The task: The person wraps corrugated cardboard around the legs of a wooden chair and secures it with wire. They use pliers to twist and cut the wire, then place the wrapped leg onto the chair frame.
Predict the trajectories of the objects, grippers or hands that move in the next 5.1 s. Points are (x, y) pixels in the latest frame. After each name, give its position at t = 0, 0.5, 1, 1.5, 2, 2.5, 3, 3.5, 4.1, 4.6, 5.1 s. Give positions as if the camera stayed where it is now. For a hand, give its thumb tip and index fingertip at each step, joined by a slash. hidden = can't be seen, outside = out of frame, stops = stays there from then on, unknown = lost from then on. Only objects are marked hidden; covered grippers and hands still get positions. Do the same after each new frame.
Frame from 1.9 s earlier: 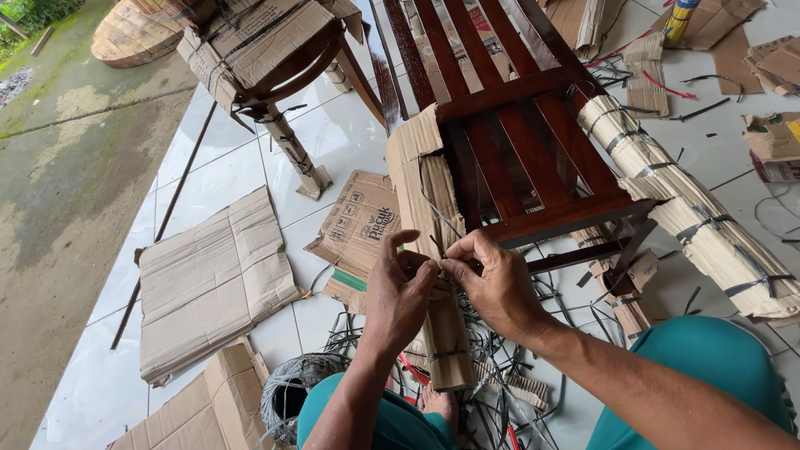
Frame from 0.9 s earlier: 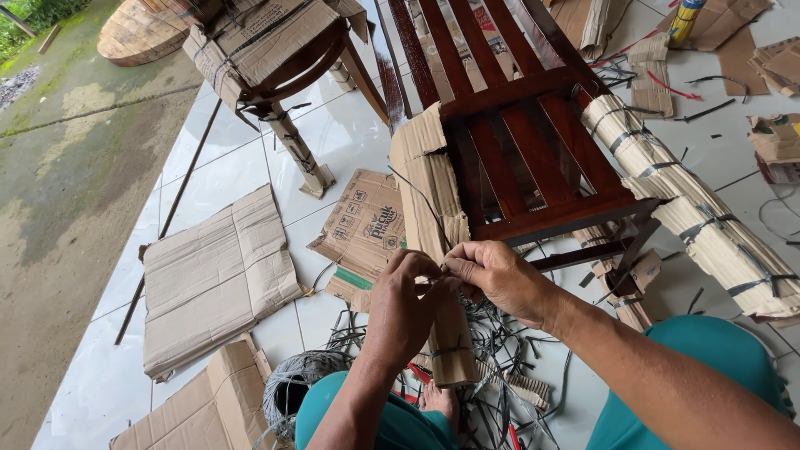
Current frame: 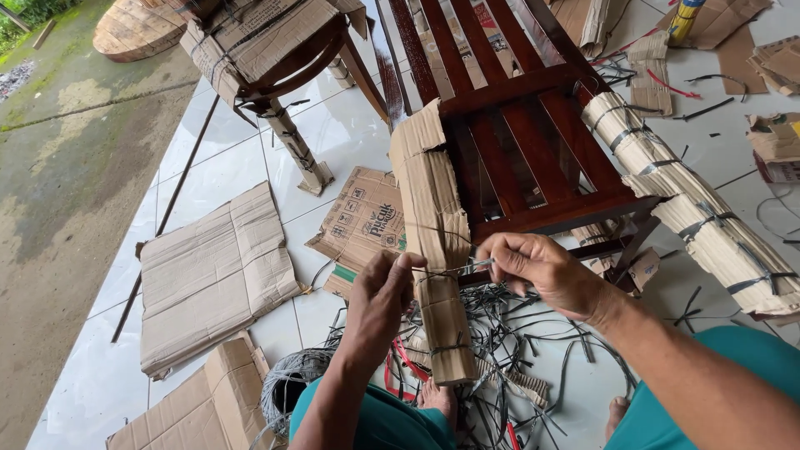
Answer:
red utility knife: (512, 434) (512, 434) (512, 434) (512, 434) (554, 421) (572, 357) (531, 314) (522, 306) (526, 301) (474, 306) (557, 240)
thin black tying strap: (444, 270) (442, 259) (463, 263) (427, 269) (405, 256) (394, 277) (424, 271) (425, 276) (424, 284) (429, 277) (427, 288)
left hand: (406, 254)/(421, 269) (422, 237)/(423, 266) (457, 274)/(458, 271) (421, 249)/(419, 267) (409, 245)/(397, 276) (388, 265)/(393, 284) (427, 288)/(405, 226) (418, 302)/(410, 266) (412, 302)/(417, 306) (421, 270)/(427, 290) (420, 300)/(415, 321)
right hand: (499, 244)/(504, 272) (475, 230)/(487, 253) (494, 237)/(497, 262) (534, 400)/(548, 417) (573, 443)/(568, 446) (584, 349)/(575, 351) (534, 320)/(541, 316) (525, 321)/(526, 319) (526, 318)/(532, 318) (480, 329)/(482, 289) (563, 260)/(570, 236)

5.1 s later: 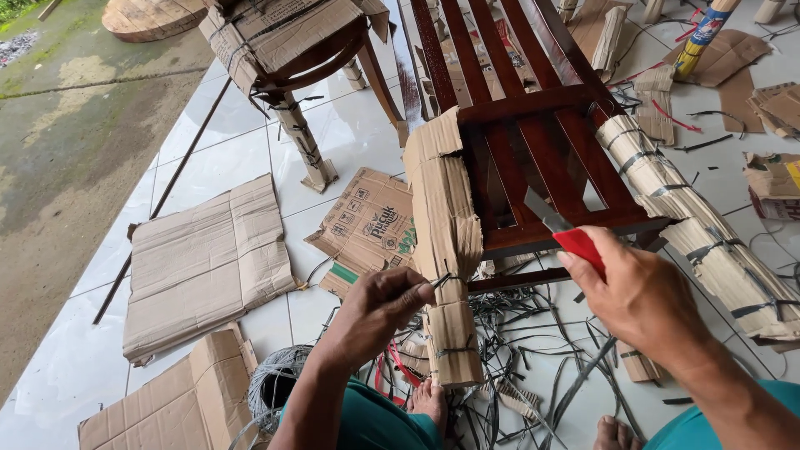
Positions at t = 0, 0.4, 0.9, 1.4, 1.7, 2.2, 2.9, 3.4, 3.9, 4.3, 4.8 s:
dark wooden slatted chair: (528, 112) (528, 112) (526, 103) (518, 110) (521, 118) (517, 126) (526, 117) (541, 116) stops
red utility knife: (572, 241) (541, 384) outside outside outside outside outside outside outside outside hidden
thin black tying strap: (440, 280) (444, 270) (437, 269) (422, 263) (385, 260) (374, 259) (391, 256) (415, 250) hidden hidden hidden
brown corrugated cardboard leg wrap: (445, 234) (445, 234) (438, 220) (425, 218) (392, 214) (388, 214) (400, 214) (417, 208) (458, 188) (465, 177) (474, 159)
left hand: (433, 291)/(426, 311) (443, 280)/(409, 244) (469, 309)/(447, 284) (439, 308)/(420, 278) (384, 296)/(377, 260) (370, 300)/(371, 260) (644, 308)/(586, 295) (648, 253)/(651, 312) (631, 243)/(660, 282) (632, 250)/(649, 287) (623, 253)/(612, 277)
right hand: (572, 263)/(579, 241) (540, 401)/(551, 401) (573, 357)/(578, 372) (699, 265)/(677, 253) (654, 315)/(654, 285) (617, 317)/(617, 304) (615, 328)/(600, 316) (616, 334)/(600, 323) (647, 321)/(614, 290) outside outside

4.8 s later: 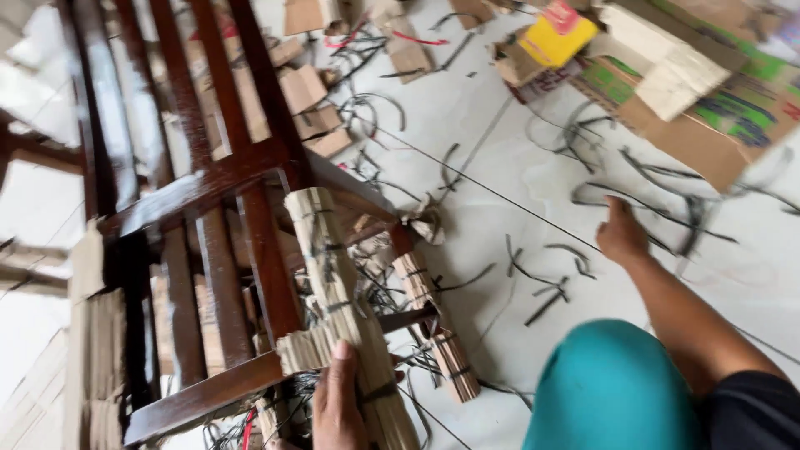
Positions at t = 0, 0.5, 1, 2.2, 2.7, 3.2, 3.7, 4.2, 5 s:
dark wooden slatted chair: (206, 194) (176, 191) (159, 251) (158, 270) (172, 268) (217, 239) (290, 205) (282, 193) (271, 191)
thin black tying strap: hidden hidden hidden hidden hidden hidden (547, 380) (543, 370) (532, 393)
looped black strap: (612, 198) (578, 223) (458, 324) (542, 270) (703, 267) outside (659, 373) (645, 362) (640, 378)
brown corrugated cardboard leg wrap: (96, 350) (60, 384) outside outside (249, 437) (333, 385) (452, 347) (458, 340) (446, 349)
left hand: (342, 340)/(370, 341) (333, 335)/(363, 339) outside outside outside (449, 438)/(367, 431) (592, 422)/(482, 409) (329, 331)/(318, 271) (312, 310)/(325, 295)
right hand: (606, 223)/(607, 197) (569, 249)/(577, 253) (472, 356)/(477, 368) (535, 298)/(547, 330) (680, 276)/(701, 327) outside (643, 444)/(653, 361) (639, 427)/(648, 400) (630, 440)/(648, 427)

